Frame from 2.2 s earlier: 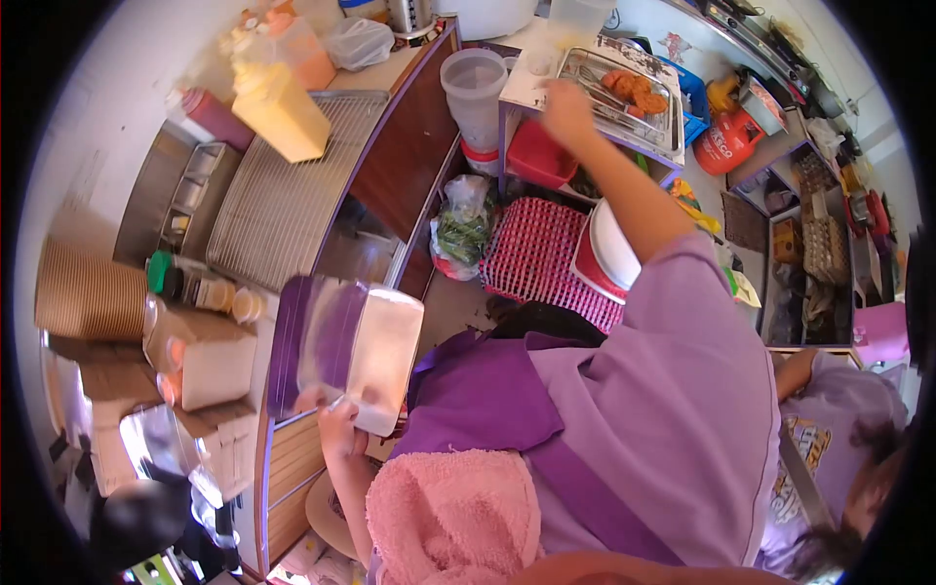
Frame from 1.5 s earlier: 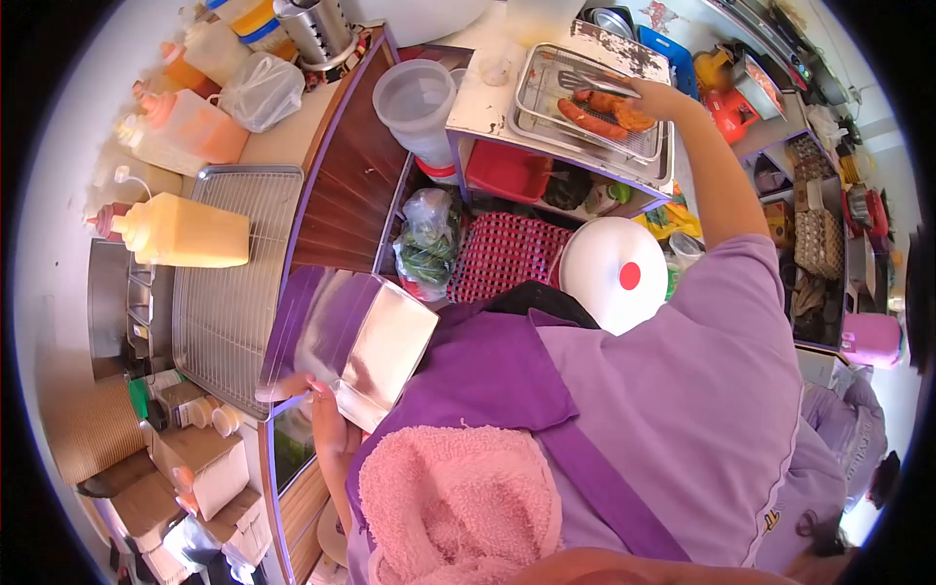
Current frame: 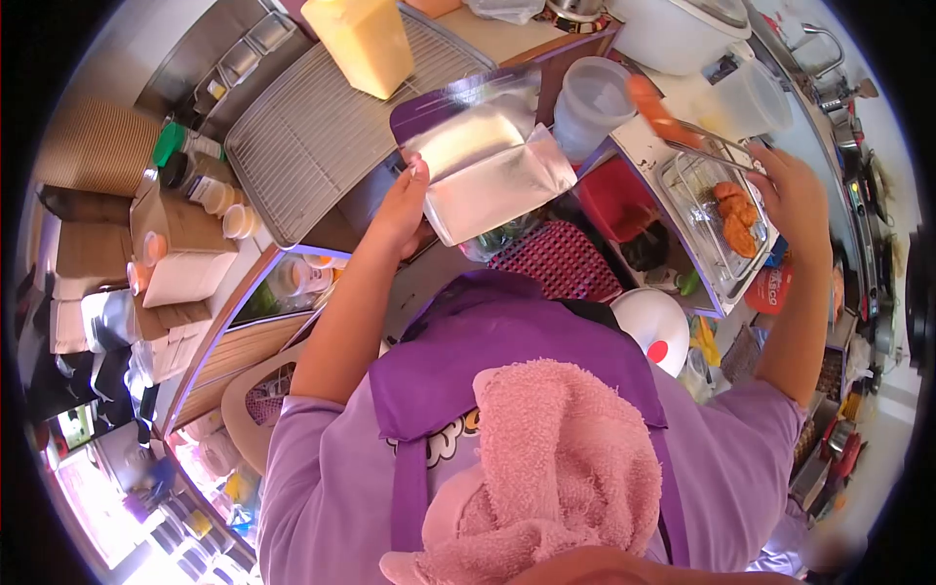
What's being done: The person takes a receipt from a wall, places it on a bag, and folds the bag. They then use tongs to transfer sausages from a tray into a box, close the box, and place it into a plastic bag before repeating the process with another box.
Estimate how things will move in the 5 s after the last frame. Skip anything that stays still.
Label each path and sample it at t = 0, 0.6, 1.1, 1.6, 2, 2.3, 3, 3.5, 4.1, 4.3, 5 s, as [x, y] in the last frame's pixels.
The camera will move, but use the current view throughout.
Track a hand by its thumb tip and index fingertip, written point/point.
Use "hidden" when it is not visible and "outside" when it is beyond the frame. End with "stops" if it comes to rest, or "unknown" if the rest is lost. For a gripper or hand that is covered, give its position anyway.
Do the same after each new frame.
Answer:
foil-lined cardboard takeout box: [483, 161] [463, 191] [349, 148] [294, 131] [292, 137] [287, 142] [286, 144] [260, 147] [281, 155] stops
red sausage: [657, 113] [460, 224] [370, 179] [306, 155] [302, 155] [296, 158] [298, 158] [268, 161] [277, 163] [281, 160] [285, 172]
metal tongs: [717, 148] [499, 197] [728, 204] [709, 207] [697, 213] [697, 213] [697, 213] hidden hidden hidden hidden
left hand: [421, 158]/[442, 165] [394, 183]/[418, 188] [287, 183]/[323, 174] [244, 149]/[274, 151] [259, 207]/[248, 195] [270, 201]/[254, 185] [278, 201]/[265, 185] [240, 177]/[215, 162] [218, 136]/[232, 136] stops
right hand: [755, 175]/[755, 149] [556, 184]/[551, 169] [735, 220]/[750, 225] [698, 215]/[722, 222] [400, 123]/[392, 97] [353, 125]/[358, 93] [338, 145]/[333, 102] [290, 125]/[277, 93] [245, 122]/[238, 121] [229, 126]/[233, 117] [248, 113]/[258, 115]

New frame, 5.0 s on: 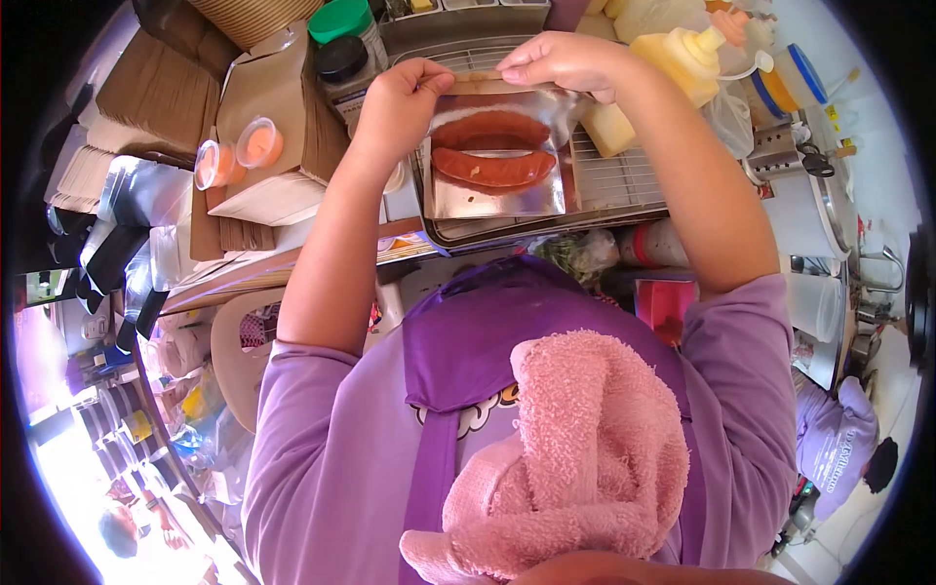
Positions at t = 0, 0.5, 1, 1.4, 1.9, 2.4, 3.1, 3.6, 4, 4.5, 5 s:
foil-lined cardboard takeout box: [497, 154] [482, 145] [495, 138] [480, 154] [486, 162] [502, 187] stops
left hand: [446, 78]/[446, 78] [434, 84]/[442, 77] [434, 85]/[434, 84] [415, 83]/[421, 84] [434, 84]/[441, 94] [498, 232]/[486, 157] [485, 220]/[494, 159] [476, 203]/[488, 162] [471, 200]/[490, 168] [472, 216]/[497, 186] [474, 216]/[496, 185]
right hand: [502, 80]/[498, 84] [523, 78]/[520, 87] [538, 54]/[546, 52] [527, 107]/[518, 99] [529, 125]/[515, 96] [550, 213]/[511, 170] [533, 213]/[509, 164] [538, 209]/[513, 166] [534, 218]/[511, 173] [554, 212]/[533, 174] [553, 226]/[527, 183]

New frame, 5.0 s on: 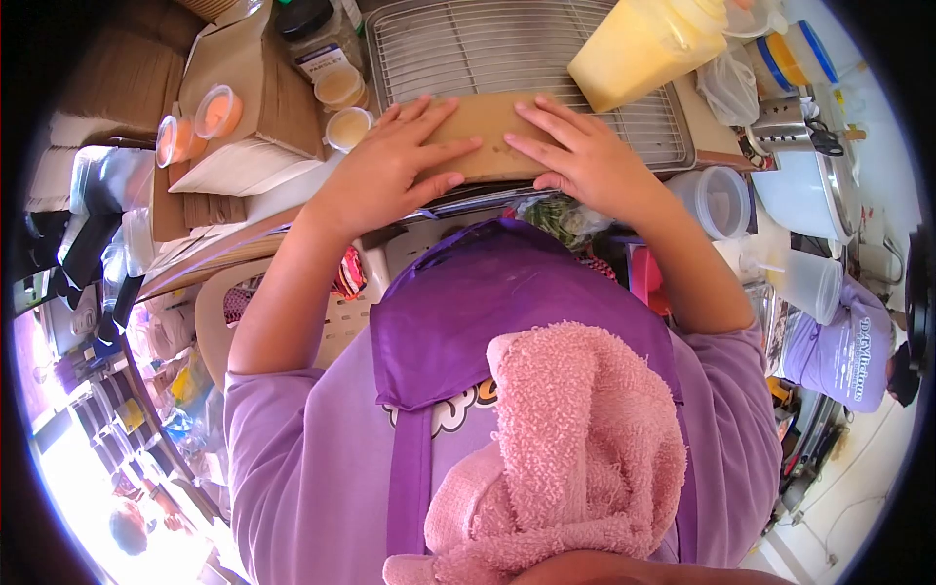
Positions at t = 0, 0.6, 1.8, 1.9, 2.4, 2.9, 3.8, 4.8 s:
foil-lined cardboard takeout box: [488, 139] [477, 139] [320, 446] [302, 470] [244, 527] [204, 515] [188, 501] [175, 517]
left hand: [451, 173]/[475, 138] [461, 199]/[466, 143] [335, 492]/[312, 450] [320, 509]/[299, 474] [263, 548]/[257, 529] [219, 539]/[218, 519] [201, 526]/[201, 508] [188, 526]/[185, 517]
right hand: [540, 183]/[511, 136] [535, 169]/[520, 132] [319, 405]/[304, 378] [292, 434]/[280, 412] [128, 376]/[130, 373] [93, 342]/[95, 338] [93, 338]/[95, 335] [169, 504]/[172, 503]

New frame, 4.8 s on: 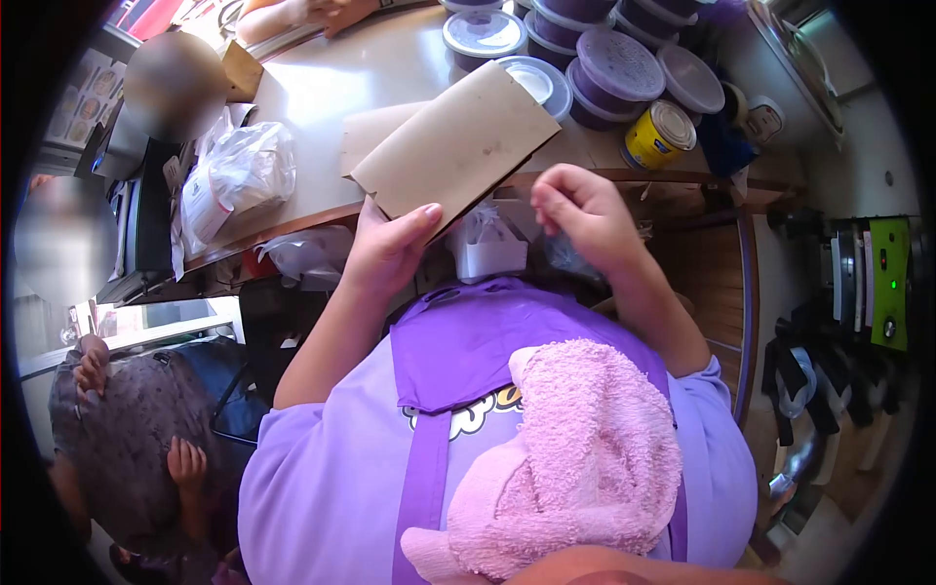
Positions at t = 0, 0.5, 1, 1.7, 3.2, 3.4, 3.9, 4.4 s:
foil-lined cardboard takeout box: [453, 146] [389, 170] [337, 188] [340, 198] [397, 128] [406, 125] [414, 130] [414, 130]
left hand: [438, 209]/[430, 164] [385, 231]/[352, 185] [343, 247]/[309, 210] [342, 264]/[327, 218] [349, 137]/[359, 122] [355, 149]/[336, 131] [350, 125]/[319, 77] [579, 350]/[607, 358]
right hand: [537, 193]/[536, 205] [431, 189]/[446, 191] [371, 196]/[411, 202] [386, 212]/[406, 197] [471, 152]/[485, 119] [467, 147]/[483, 107] [542, 235]/[555, 206] [646, 498]/[657, 490]

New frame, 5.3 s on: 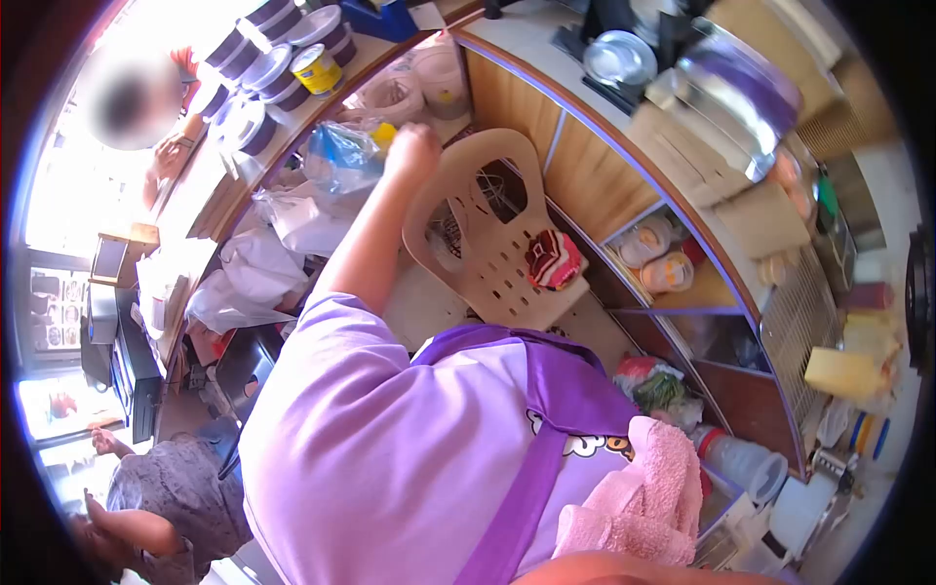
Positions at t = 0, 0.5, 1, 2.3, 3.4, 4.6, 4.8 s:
clear plastic bag pack with yellow label: [382, 136] [378, 131] [380, 135] [371, 114] [375, 118] [368, 103] [365, 112]
left hand: [431, 142]/[430, 136] [357, 139]/[356, 142] [361, 130]/[366, 125] [348, 109]/[357, 99] [358, 105]/[359, 98] [343, 103]/[350, 98] [344, 103]/[350, 96]
right hand: [650, 417]/[649, 412] [613, 347]/[609, 342] [602, 326]/[598, 322] [578, 313]/[580, 314] [545, 269]/[544, 265] [400, 144]/[395, 138] [381, 111]/[381, 92]

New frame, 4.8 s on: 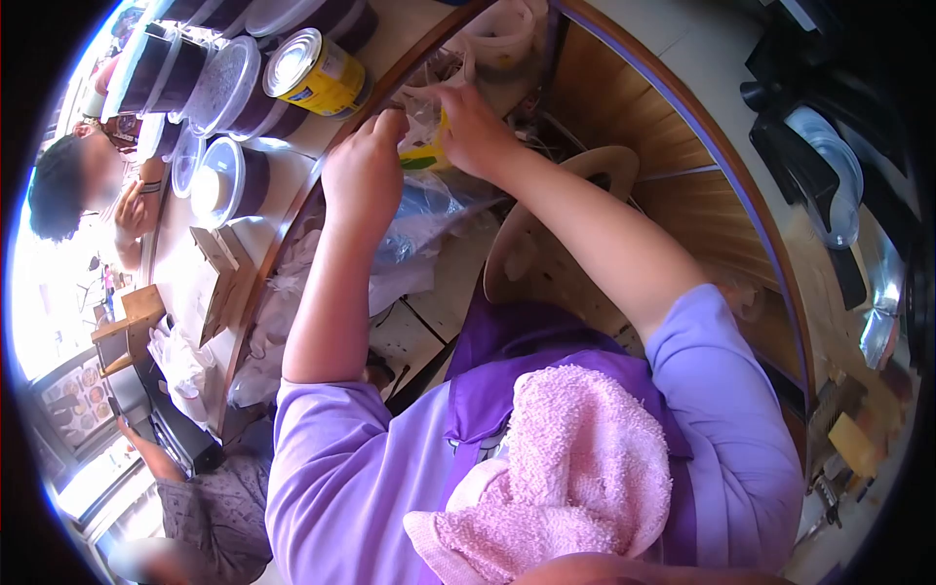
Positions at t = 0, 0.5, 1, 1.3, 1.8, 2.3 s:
clear plastic bag pack with yellow label: [426, 143] [444, 140] [443, 140] [444, 139] [434, 151] [431, 169]
left hand: [389, 141]/[398, 126] [408, 143]/[413, 136] [423, 138]/[427, 130] [412, 147]/[413, 135] [449, 224]/[415, 196] [360, 253]/[361, 246]
right hand: [443, 124]/[438, 92] [434, 98]/[434, 97] [426, 101]/[430, 99] [471, 107]/[463, 90] [492, 176]/[484, 174] [484, 209]/[476, 190]

